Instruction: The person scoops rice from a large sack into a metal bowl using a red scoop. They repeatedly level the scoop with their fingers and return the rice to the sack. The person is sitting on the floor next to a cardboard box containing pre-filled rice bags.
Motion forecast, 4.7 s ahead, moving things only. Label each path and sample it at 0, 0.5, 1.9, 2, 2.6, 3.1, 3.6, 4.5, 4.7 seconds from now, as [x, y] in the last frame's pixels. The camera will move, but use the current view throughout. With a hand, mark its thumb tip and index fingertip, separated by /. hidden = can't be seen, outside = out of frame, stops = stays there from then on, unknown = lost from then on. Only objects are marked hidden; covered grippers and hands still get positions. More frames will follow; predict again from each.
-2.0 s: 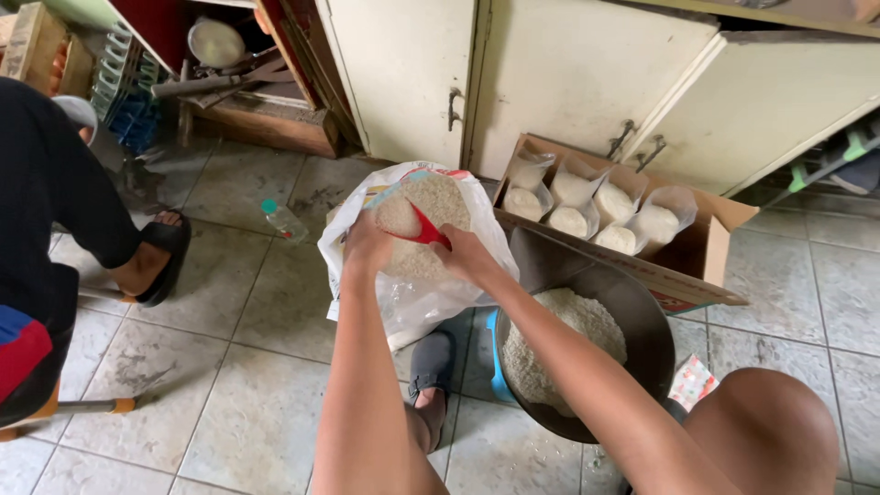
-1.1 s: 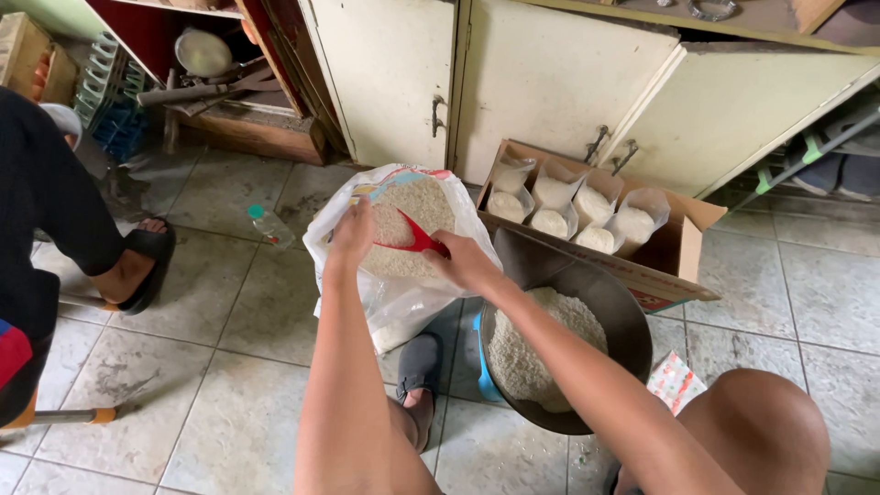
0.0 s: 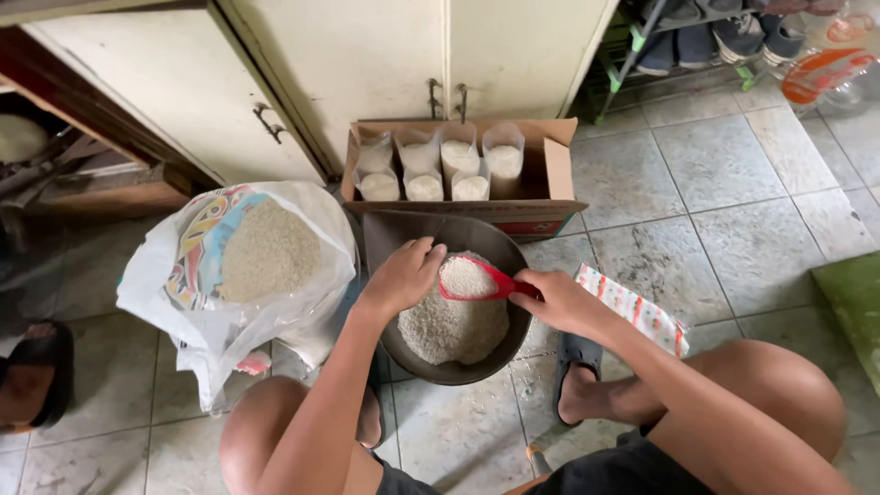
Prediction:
red plastic scoop: [484, 281] [490, 288] [481, 309] [481, 308] [498, 306] [509, 303] [501, 285] [317, 247] [288, 251]
left hand: [445, 243]/[430, 240] [447, 256]/[437, 252] [436, 259]/[428, 258] [438, 259]/[428, 259] [437, 262]/[429, 260] [438, 267]/[431, 266] [445, 287]/[438, 286] [256, 240]/[262, 238] [250, 259]/[255, 261]
right hand: [512, 295]/[512, 288] [517, 306]/[519, 296] [509, 322]/[509, 311] [511, 320]/[510, 311] [525, 315]/[525, 307] [538, 307]/[541, 300] [540, 288]/[536, 292] [359, 255]/[357, 244] [318, 257]/[311, 248]

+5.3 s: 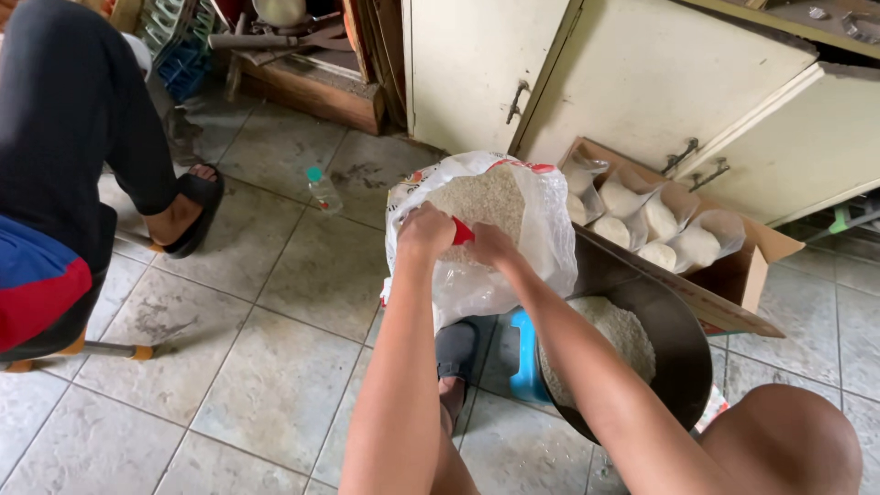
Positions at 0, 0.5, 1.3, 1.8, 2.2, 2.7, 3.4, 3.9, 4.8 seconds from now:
red plastic scoop: [461, 232] [467, 212] [483, 221] [482, 220] [484, 221] [513, 231] [665, 345] [653, 373] [643, 360]
left hand: [441, 219]/[432, 223] [447, 188]/[432, 197] [450, 181]/[438, 194] [452, 177]/[440, 193] [449, 173]/[438, 193] [481, 171]/[475, 200] [669, 305]/[633, 307] [649, 343]/[627, 334] [596, 354]/[589, 345]
right hand: [465, 243]/[472, 239] [481, 236]/[484, 231] [501, 248]/[502, 238] [505, 250]/[505, 240] [504, 251]/[503, 242] [541, 270]/[539, 257] [709, 392]/[704, 371] [689, 409]/[687, 396] [670, 396]/[677, 390]

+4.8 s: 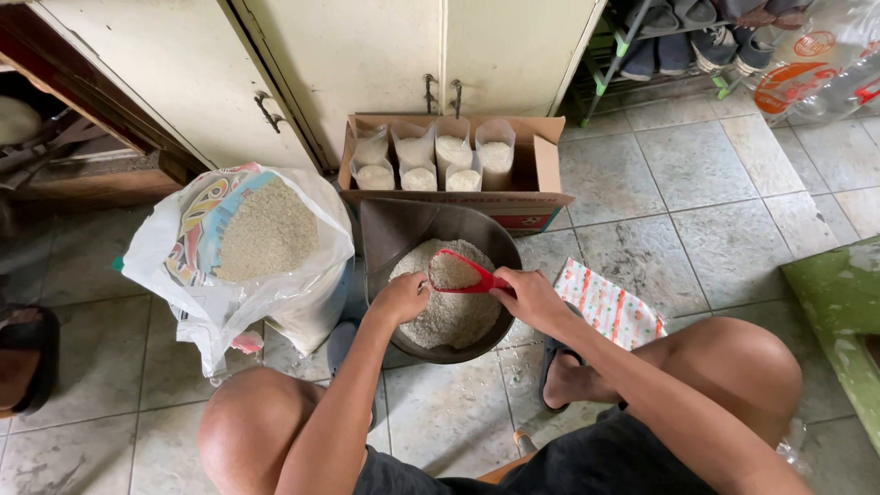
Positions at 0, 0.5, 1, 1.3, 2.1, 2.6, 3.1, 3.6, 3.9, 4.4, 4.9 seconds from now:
red plastic scoop: [469, 275] [465, 272] [467, 272] [467, 270] [474, 257] [487, 259] [487, 259] [487, 259] [487, 259] [471, 259] [472, 267]
left hand: [428, 290]/[428, 285] [426, 295]/[420, 290] [428, 296]/[423, 289] [445, 293]/[438, 289] [442, 301]/[441, 288] [425, 316]/[428, 290] [421, 316]/[427, 300] [425, 305]/[429, 306] [426, 310]/[431, 309] [427, 306]/[428, 305] [435, 301]/[428, 309]
right hand: [491, 293]/[495, 284] [493, 291]/[494, 281] [495, 289]/[494, 281] [496, 285]/[497, 281] [495, 258]/[495, 256] [469, 309]/[443, 285] [469, 314]/[464, 307] [473, 296]/[471, 297] [477, 295]/[473, 301] [496, 266]/[489, 257] [494, 276]/[491, 268]

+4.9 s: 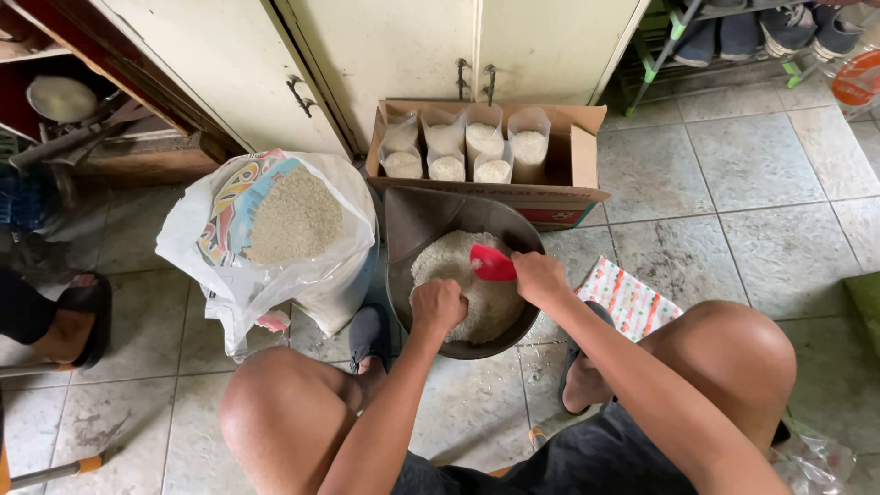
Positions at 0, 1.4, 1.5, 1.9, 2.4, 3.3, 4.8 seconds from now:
red plastic scoop: [498, 264] [328, 224] [309, 220] [324, 227] [311, 240] [282, 218] [275, 212]
left hand: [458, 297]/[451, 304] [286, 215]/[291, 213] [277, 219]/[283, 220] [288, 237]/[288, 235] [273, 220]/[283, 229] [235, 206]/[244, 214] [235, 179]/[254, 203]
right hand: [520, 275]/[518, 266] [371, 231]/[375, 233] [351, 230]/[346, 227] [346, 224]/[349, 227] [329, 232]/[330, 237] [308, 222]/[313, 223] [303, 225]/[312, 226]

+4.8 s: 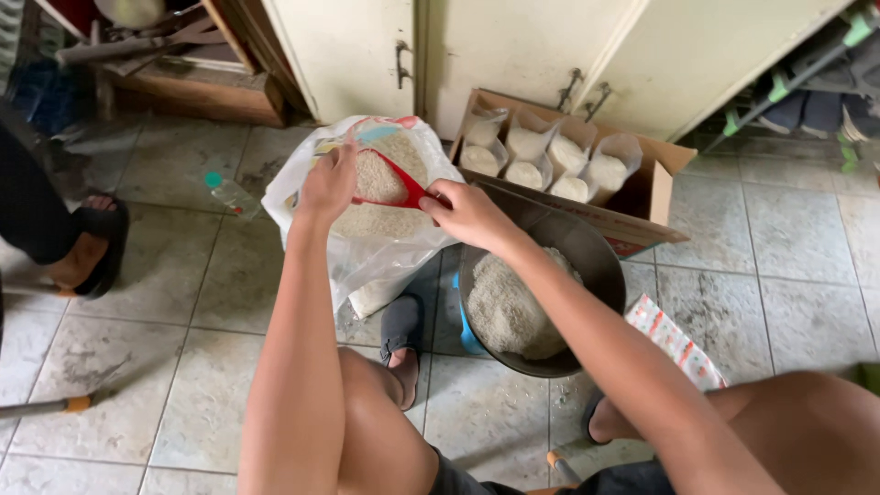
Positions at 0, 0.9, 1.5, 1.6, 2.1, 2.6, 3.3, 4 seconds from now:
red plastic scoop: [393, 184] [598, 292] [570, 302] [571, 300] [595, 300] [600, 300] [597, 302] [591, 301]
left hand: [358, 139]/[355, 167] [570, 257]/[558, 253] [535, 278]/[523, 274] [532, 280]/[522, 279] [526, 279]/[520, 276] [523, 285]/[515, 281] [524, 289]/[513, 283] [533, 293]/[522, 278]
right hand: [422, 205]/[423, 207] [618, 318]/[617, 304] [595, 327]/[590, 313] [596, 325]/[592, 311] [618, 323]/[615, 311] [629, 323]/[628, 312] [626, 318]/[626, 316] [621, 318]/[619, 310]

